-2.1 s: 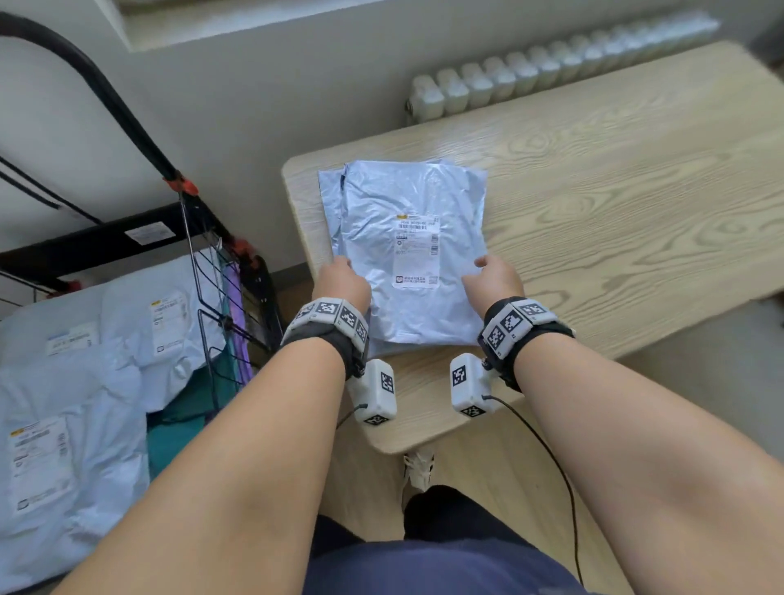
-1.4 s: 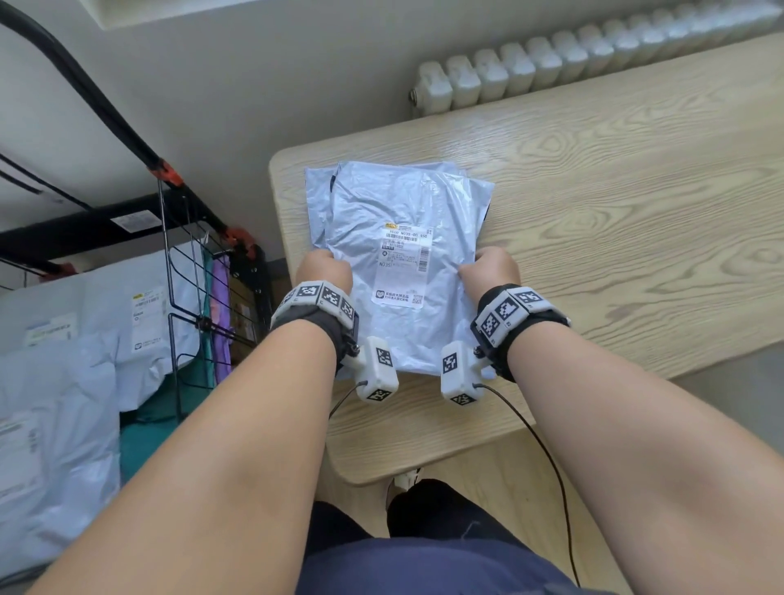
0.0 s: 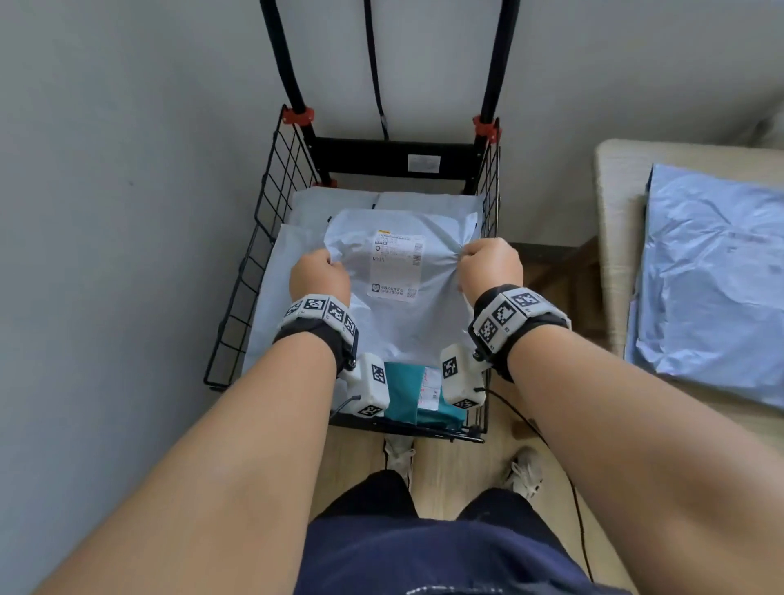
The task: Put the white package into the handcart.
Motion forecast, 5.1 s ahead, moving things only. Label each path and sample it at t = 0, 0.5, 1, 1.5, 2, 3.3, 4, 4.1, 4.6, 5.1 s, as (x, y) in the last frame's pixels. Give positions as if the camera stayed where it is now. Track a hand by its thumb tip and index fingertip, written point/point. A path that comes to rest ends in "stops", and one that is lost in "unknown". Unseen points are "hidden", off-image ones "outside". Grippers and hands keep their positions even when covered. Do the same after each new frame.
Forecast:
white package with yellow-marked label: (398, 282) (403, 314) (406, 328) stops
white package with barcode label: (723, 280) (723, 280) (723, 280) (723, 280) (723, 280) (701, 288) (657, 226) (623, 221) (423, 221) (350, 231)
left hand: (329, 263)/(339, 270) (353, 317)/(353, 286) (362, 349)/(362, 346) (367, 302)/(378, 303) (515, 269)/(530, 266) (679, 305)/(681, 310) (622, 257)/(636, 276) (586, 256)/(592, 277) (358, 248)/(367, 265) (281, 249)/(280, 222)
right hand: (473, 265)/(453, 266) (463, 313)/(456, 290) (454, 345)/(453, 347) (470, 309)/(461, 306) (645, 306)/(631, 290) outside outside (775, 273)/(751, 263) (518, 233)/(504, 233) (406, 249)/(391, 241)

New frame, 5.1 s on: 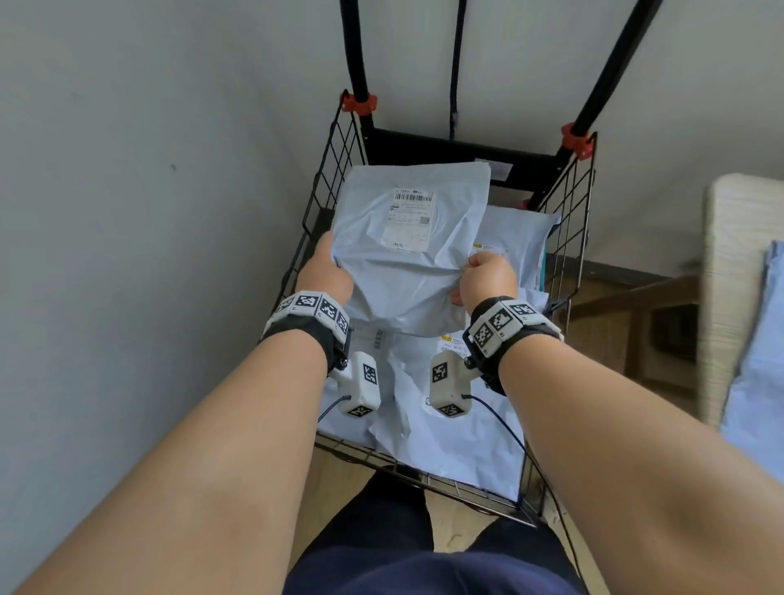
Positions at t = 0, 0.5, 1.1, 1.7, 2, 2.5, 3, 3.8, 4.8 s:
white package with barcode label: (404, 245) (388, 258) (389, 260) (378, 258) stops
white package with yellow-marked label: (762, 368) (762, 368) (762, 368) (762, 368) (762, 368) (740, 355) (747, 371) (633, 295) (475, 276)
left hand: (332, 269)/(333, 235) (344, 312)/(352, 282) (346, 297)/(343, 277) (497, 282)/(497, 260) (673, 309)/(674, 276) (781, 383)/(752, 352) (778, 389)/(770, 393) (577, 298)/(581, 299) (413, 276)/(430, 275)
right hand: (471, 283)/(454, 269) (425, 299)/(409, 274) (436, 300)/(427, 276) (642, 293)/(618, 269) outside outside outside (782, 338)/(767, 348) (532, 288)/(536, 269)

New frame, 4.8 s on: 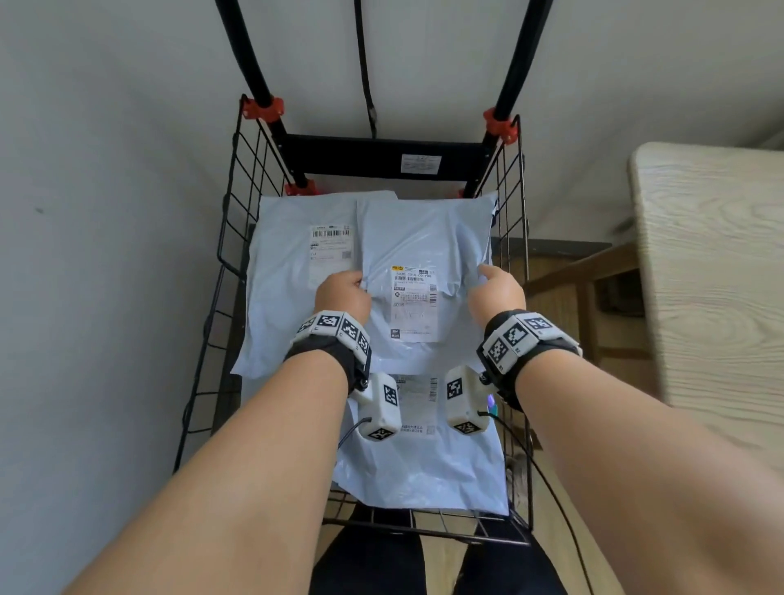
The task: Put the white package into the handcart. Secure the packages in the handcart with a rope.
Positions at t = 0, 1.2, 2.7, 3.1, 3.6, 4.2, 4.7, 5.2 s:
black and red elastic rope: (364, 61) (364, 61) (364, 61) (364, 61) (364, 61) (364, 61) (371, 1) (355, 102)
left hand: (356, 295)/(375, 291) (364, 327)/(320, 279) (358, 324)/(322, 279) (307, 260)/(301, 253) (276, 97)/(274, 82) outside outside (272, 3)/outside
right hand: (483, 288)/(483, 266) (408, 347)/(403, 280) (413, 332)/(405, 279) (392, 286)/(396, 263) (383, 129)/(392, 116) outside outside (323, 106)/(315, 110)

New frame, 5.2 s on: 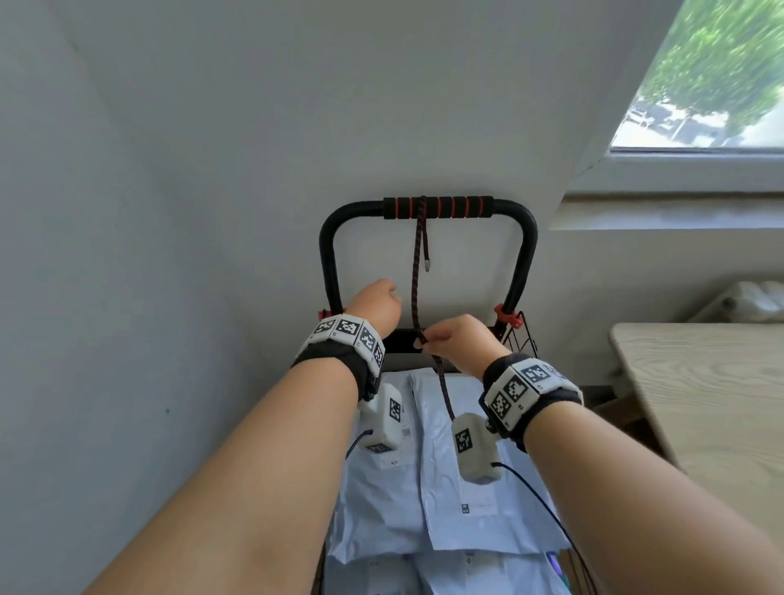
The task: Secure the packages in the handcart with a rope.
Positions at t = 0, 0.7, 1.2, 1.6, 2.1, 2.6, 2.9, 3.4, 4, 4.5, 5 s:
black and red elastic rope: (419, 321) (401, 337) (379, 370) (378, 384) (372, 393) (441, 436) (454, 405) (444, 403) (431, 429) (453, 430) (482, 466)
left hand: (393, 293)/(392, 284) (395, 290)/(406, 304) (376, 343)/(380, 353) (392, 371)/(388, 372) (401, 450)/(391, 444) (383, 491)/(384, 472) (392, 488)/(373, 433) (390, 471)/(390, 445) (376, 471)/(370, 468) (279, 464)/(292, 461) (280, 471)/(281, 477)
right hand: (423, 344)/(415, 345) (434, 439)/(428, 439) (444, 422)/(435, 411) (406, 429)/(408, 417) (469, 422)/(456, 423) (450, 435)/(448, 429) (422, 446)/(419, 437) (429, 427)/(419, 427) (384, 456)/(381, 456) (361, 450)/(358, 457) (338, 470)/(344, 476)

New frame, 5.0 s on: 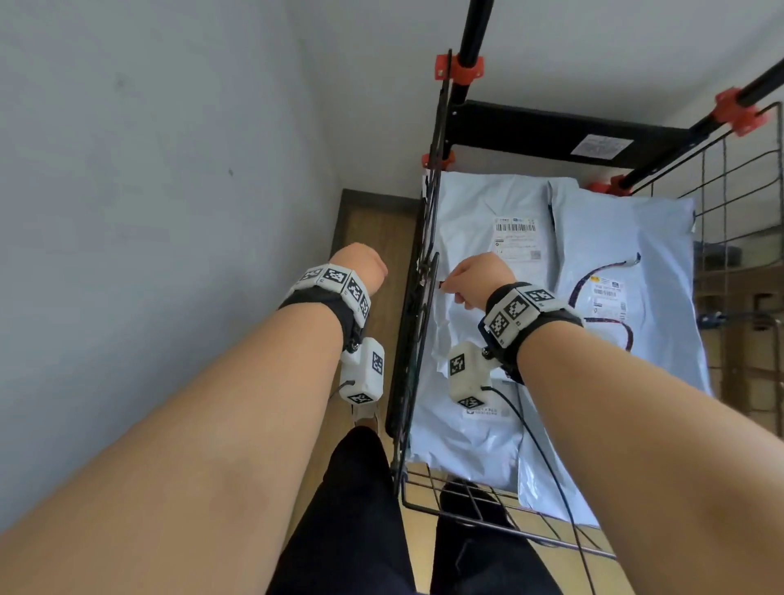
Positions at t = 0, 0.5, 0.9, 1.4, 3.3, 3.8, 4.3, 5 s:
black and red elastic rope: (594, 307) (579, 312) (583, 315) (574, 314) (565, 327) (570, 314) (532, 327) (600, 296)
left hand: (378, 272)/(375, 279) (386, 291)/(384, 296) (386, 306)/(383, 308) (390, 326)/(381, 330) unknown
right hand: (453, 284)/(455, 291) (441, 290)/(438, 298) (449, 307)/(450, 310) (431, 331)/(429, 322) (426, 345)/(424, 341) (443, 335)/(444, 338) (473, 333)/(495, 336) (632, 294)/(636, 292)

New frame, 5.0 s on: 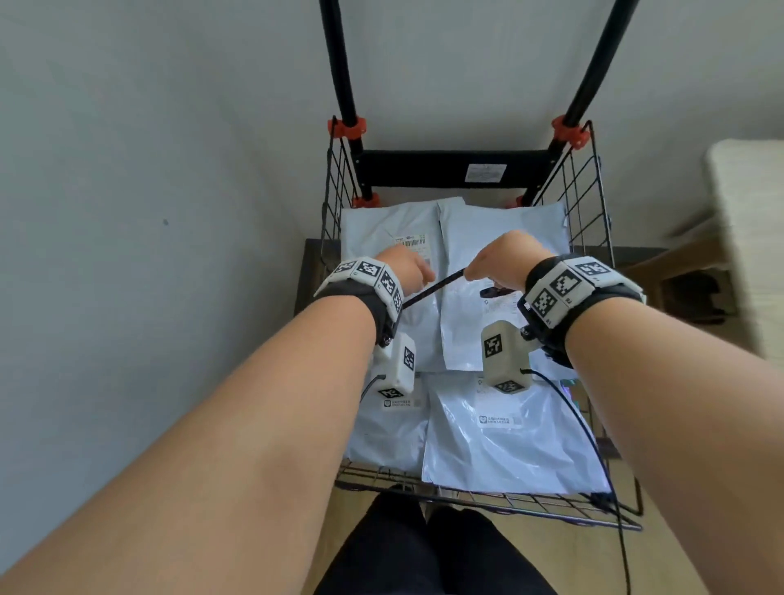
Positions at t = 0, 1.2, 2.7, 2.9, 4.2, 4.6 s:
black and red elastic rope: (451, 280) (573, 266) (569, 279) (570, 278) (579, 267) (585, 289)
left hand: (419, 282)/(434, 278) (565, 244)/(570, 257) (574, 266)/(586, 267) (572, 267)/(578, 263) (567, 267)/(578, 259) (571, 284)/(581, 282)
right hand: (469, 273)/(481, 274) (642, 251)/(622, 245) (584, 277)/(587, 269) (581, 275)/(586, 267) (637, 258)/(629, 266) unknown

